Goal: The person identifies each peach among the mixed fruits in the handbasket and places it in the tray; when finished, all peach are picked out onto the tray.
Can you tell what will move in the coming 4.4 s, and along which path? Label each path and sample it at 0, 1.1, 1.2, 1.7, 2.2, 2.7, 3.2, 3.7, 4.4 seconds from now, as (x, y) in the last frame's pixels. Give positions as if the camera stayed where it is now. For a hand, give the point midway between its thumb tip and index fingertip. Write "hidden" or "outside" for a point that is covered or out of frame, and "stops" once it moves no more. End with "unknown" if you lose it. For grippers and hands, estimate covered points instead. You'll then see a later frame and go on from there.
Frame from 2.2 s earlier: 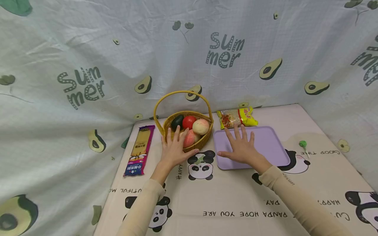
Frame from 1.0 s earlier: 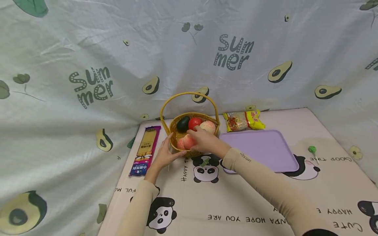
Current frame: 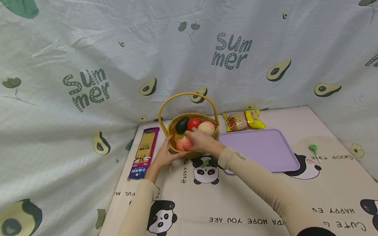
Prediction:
pink-red peach: (188, 142) (224, 143) (228, 147) (231, 160) (229, 163) stops
right hand: (185, 143) (220, 144) (224, 148) (228, 160) (225, 164) (224, 162) (210, 135) (197, 123) (197, 126)

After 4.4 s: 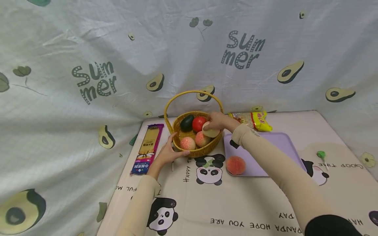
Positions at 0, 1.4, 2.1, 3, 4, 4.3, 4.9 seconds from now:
large yellow-pink peach: (210, 129) (255, 159) (254, 166) stops
right hand: (203, 126) (250, 161) (248, 167) (248, 165) (182, 138) (182, 143) (181, 147)

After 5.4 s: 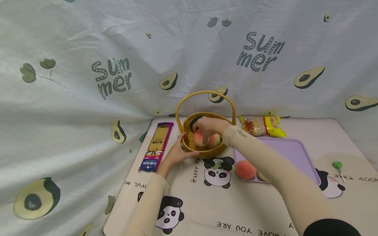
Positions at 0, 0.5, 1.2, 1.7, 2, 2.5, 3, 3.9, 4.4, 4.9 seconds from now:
yellow-pink peach: (201, 138) (224, 133) (279, 150) (292, 170) (292, 173) stops
right hand: (196, 138) (219, 134) (270, 149) (282, 168) (282, 172) (282, 171) (283, 172) (234, 134) (210, 132) (209, 140)

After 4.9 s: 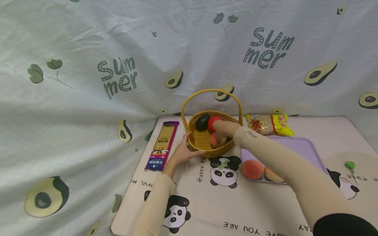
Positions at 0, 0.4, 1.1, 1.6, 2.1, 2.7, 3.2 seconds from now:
yellow-pink peach: (217, 139) (216, 139) (214, 139) (226, 130) (268, 138) (312, 152) (324, 167)
right hand: (215, 139) (211, 138) (208, 139) (222, 132) (261, 140) (303, 153) (316, 166)

